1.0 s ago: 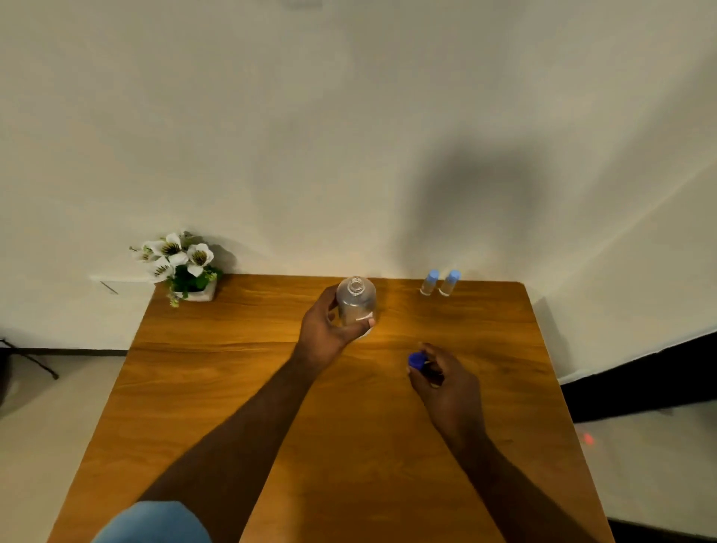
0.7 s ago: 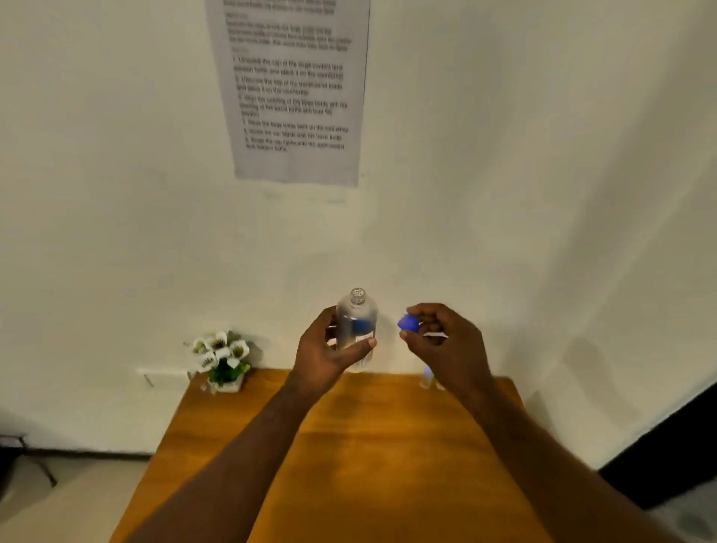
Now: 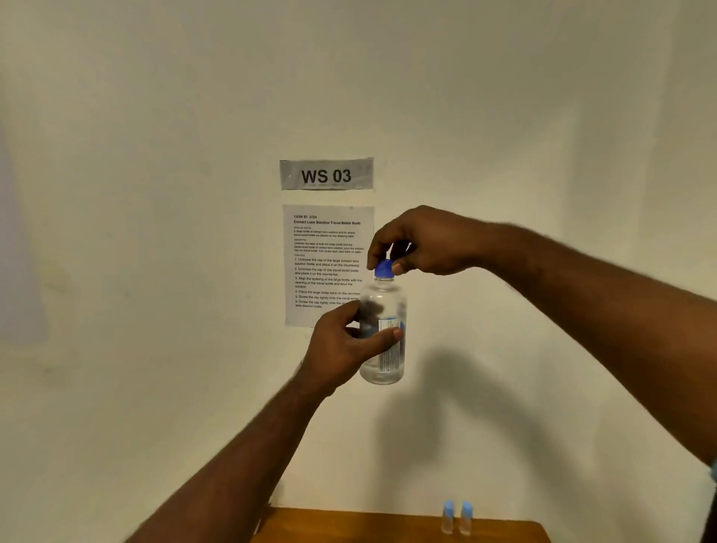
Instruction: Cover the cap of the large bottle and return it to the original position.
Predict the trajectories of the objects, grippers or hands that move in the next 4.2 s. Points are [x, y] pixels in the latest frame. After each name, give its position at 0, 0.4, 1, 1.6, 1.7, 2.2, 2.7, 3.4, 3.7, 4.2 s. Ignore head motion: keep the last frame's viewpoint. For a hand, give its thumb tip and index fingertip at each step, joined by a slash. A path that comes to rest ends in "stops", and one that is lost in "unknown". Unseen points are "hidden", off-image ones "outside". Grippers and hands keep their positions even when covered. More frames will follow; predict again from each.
large clear plastic bottle: [382, 333] [391, 330] [395, 335] [392, 352] [395, 356] [395, 350] [395, 356] [381, 361] [367, 387] [324, 479]
dark blue bottle cap: [384, 269] [392, 264] [395, 265] [391, 286] [396, 290] [394, 289] [396, 296] [382, 303] [367, 339] [327, 445]
left hand: [398, 330]/[382, 309] [406, 325]/[390, 306] [408, 330]/[395, 308] [409, 346]/[391, 326] [410, 350]/[393, 329] [408, 347]/[393, 329] [410, 353]/[394, 336] [394, 363]/[382, 345] [378, 402]/[363, 365] [304, 493]/[271, 452]
right hand: [393, 270]/[370, 264] [378, 258]/[400, 260] [380, 254]/[388, 250] [379, 284]/[393, 281] [380, 286]/[399, 286] [380, 316]/[391, 304] [395, 291]/[388, 283] [373, 346]/[378, 324] [354, 382]/[368, 359] [314, 481]/[328, 453]

